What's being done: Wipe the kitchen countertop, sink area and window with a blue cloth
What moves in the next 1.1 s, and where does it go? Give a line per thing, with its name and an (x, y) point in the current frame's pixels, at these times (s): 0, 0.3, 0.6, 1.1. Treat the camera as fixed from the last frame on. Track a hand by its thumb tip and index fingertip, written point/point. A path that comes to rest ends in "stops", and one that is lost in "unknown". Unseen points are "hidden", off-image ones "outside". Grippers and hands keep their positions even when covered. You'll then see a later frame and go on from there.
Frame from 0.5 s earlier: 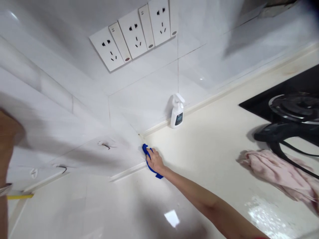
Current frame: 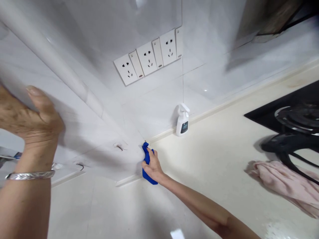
blue cloth: (148, 164) (134, 147) (160, 154) (182, 176)
right hand: (143, 162)/(145, 148) (130, 152)/(131, 131) (159, 155)/(158, 140) (179, 183)/(179, 170)

